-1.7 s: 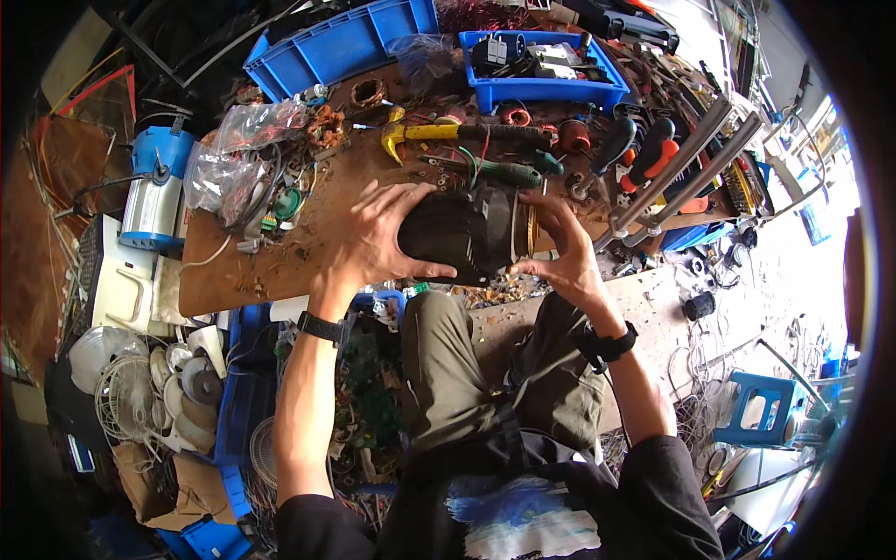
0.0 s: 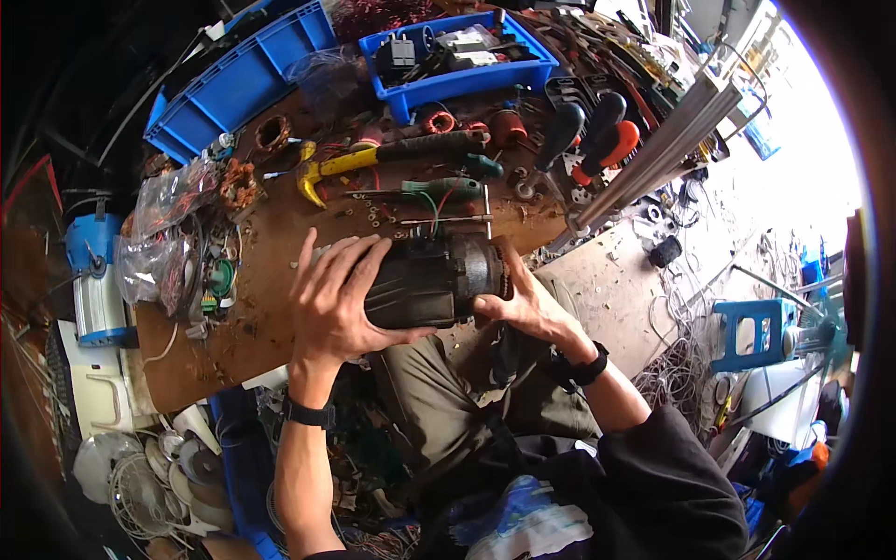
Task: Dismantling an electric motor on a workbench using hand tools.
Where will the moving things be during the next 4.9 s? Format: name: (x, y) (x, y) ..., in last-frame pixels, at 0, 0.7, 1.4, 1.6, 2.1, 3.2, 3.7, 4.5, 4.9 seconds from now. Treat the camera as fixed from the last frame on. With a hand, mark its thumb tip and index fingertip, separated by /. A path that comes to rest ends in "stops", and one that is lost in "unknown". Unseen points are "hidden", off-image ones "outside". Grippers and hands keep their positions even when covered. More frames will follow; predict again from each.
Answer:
black electric motor: (424, 281) (417, 283) (420, 283) (421, 283) (421, 282) (422, 283) (428, 280) (412, 281) (399, 281)
left hand: (433, 328)/(386, 242) (424, 322)/(381, 242) (427, 324)/(381, 244) (427, 323)/(381, 243) (428, 326)/(382, 243) (436, 322)/(389, 239) (437, 322)/(390, 240) (418, 328)/(374, 241) (407, 332)/(360, 243)
right hand: (470, 305)/(483, 240) (467, 325)/(479, 241) (491, 301)/(492, 245) (488, 299)/(490, 242) (489, 299)/(487, 238) (482, 268)/(465, 239) (564, 282)/(559, 253) (574, 369)/(571, 364) (552, 406)/(549, 397)

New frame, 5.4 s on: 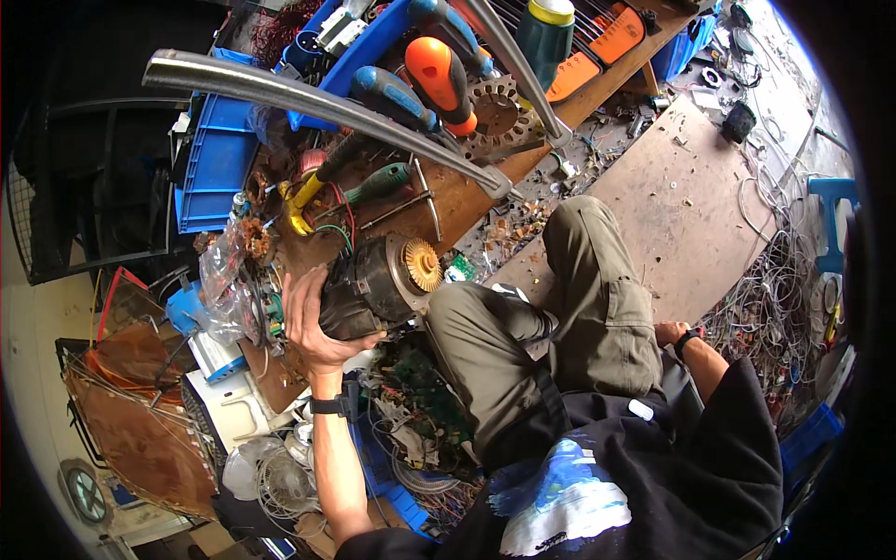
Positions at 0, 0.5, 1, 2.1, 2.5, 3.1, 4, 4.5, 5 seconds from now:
right hand: (651, 344)/(650, 339) (645, 344)/(645, 336) (645, 322)/(645, 313) (677, 316)/(679, 305) (664, 335)/(666, 325) (653, 351)/(656, 342) (653, 348)/(656, 338) (656, 346)/(658, 337) (667, 333)/(669, 325)

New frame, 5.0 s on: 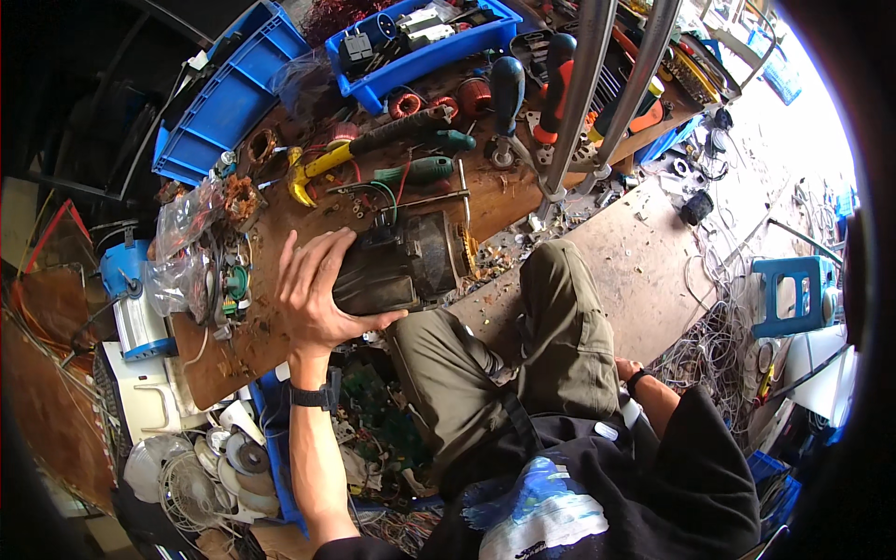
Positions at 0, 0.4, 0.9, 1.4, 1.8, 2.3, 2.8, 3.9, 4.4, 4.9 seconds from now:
left hand: (408, 304)/(355, 232) (411, 302)/(358, 230) (415, 301)/(362, 226) (414, 300)/(361, 228) (410, 301)/(358, 228) (411, 303)/(359, 228) (407, 311)/(347, 228) (397, 322)/(337, 238) (398, 319)/(338, 238) (400, 315)/(342, 236)

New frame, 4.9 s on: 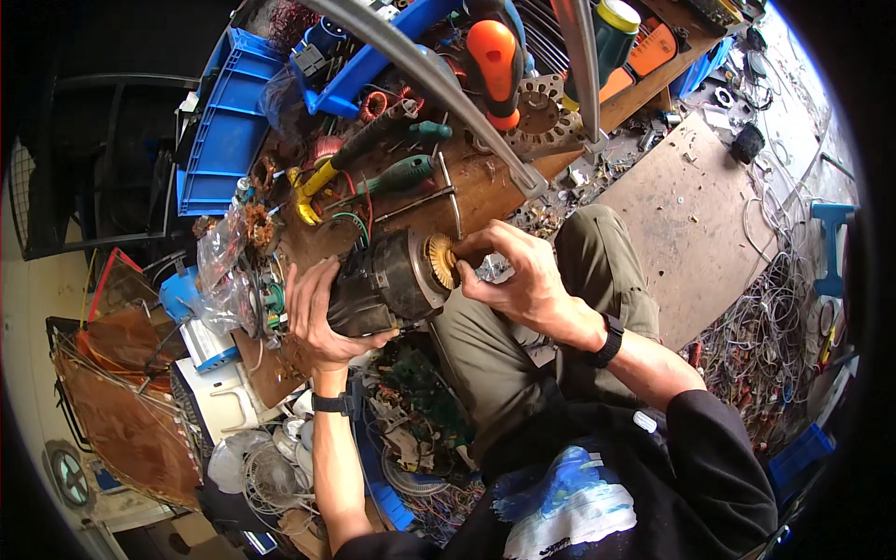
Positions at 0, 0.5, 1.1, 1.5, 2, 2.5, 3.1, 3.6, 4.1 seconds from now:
black electric motor: (381, 283) (380, 282) (381, 283) (387, 283) (382, 274) (349, 280) (353, 280) (354, 278) (368, 264)
left hand: (402, 326)/(333, 263) (405, 320)/(335, 260) (407, 317)/(334, 251) (385, 325)/(312, 271) (382, 313)/(305, 264) (371, 315)/(297, 290) (361, 320)/(306, 292) (359, 305)/(301, 285) (323, 283)/(342, 296)
right hand: (463, 268)/(461, 248) (466, 265)/(463, 225) (425, 314)/(387, 228) (451, 299)/(414, 214) (437, 283)/(395, 194) (384, 277)/(327, 209) (332, 252)/(329, 238) stops

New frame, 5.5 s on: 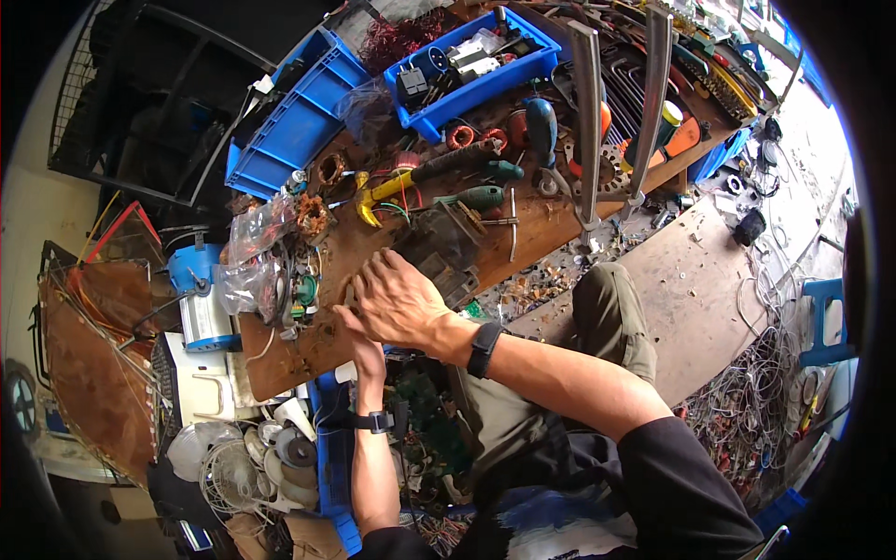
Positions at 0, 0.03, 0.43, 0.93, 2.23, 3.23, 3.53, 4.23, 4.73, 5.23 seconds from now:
left hand: (332, 308)/(352, 282) (334, 311)/(349, 283) (346, 308)/(359, 316) (340, 304)/(359, 308) (349, 306)/(356, 292) (348, 301)/(366, 312) (366, 317)/(362, 312) (341, 299)/(371, 294) (365, 288)/(386, 281) (390, 312)/(384, 277)
right hand: (342, 311)/(372, 283) (341, 311)/(370, 281) (346, 309)/(372, 278) (345, 312)/(372, 282) (349, 308)/(374, 279) (346, 310)/(371, 280) (347, 311)/(371, 281) (361, 298)/(373, 276) (385, 244)/(394, 233) (390, 241)/(402, 232)

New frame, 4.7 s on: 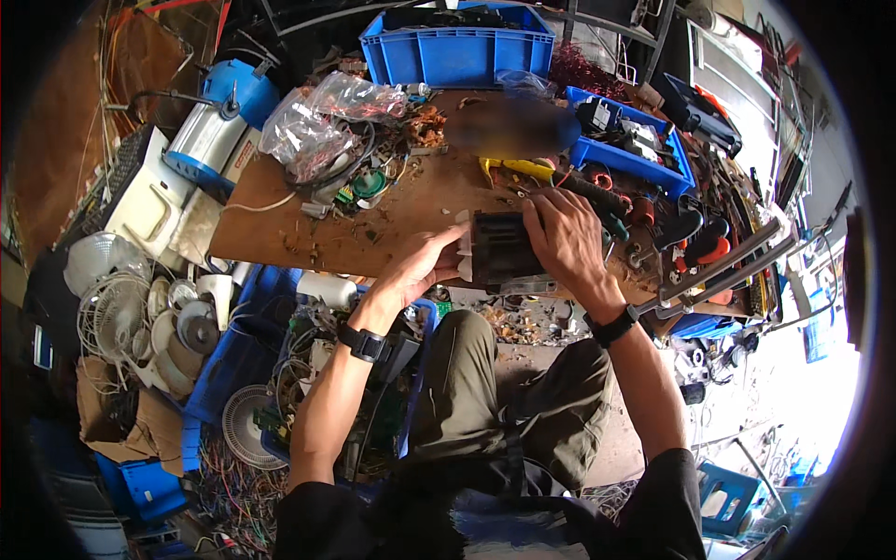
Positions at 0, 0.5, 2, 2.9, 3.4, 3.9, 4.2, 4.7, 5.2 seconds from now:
left hand: (457, 224)/(470, 232) (476, 260)/(472, 227) (469, 272)/(463, 232) (472, 277)/(467, 231) stops

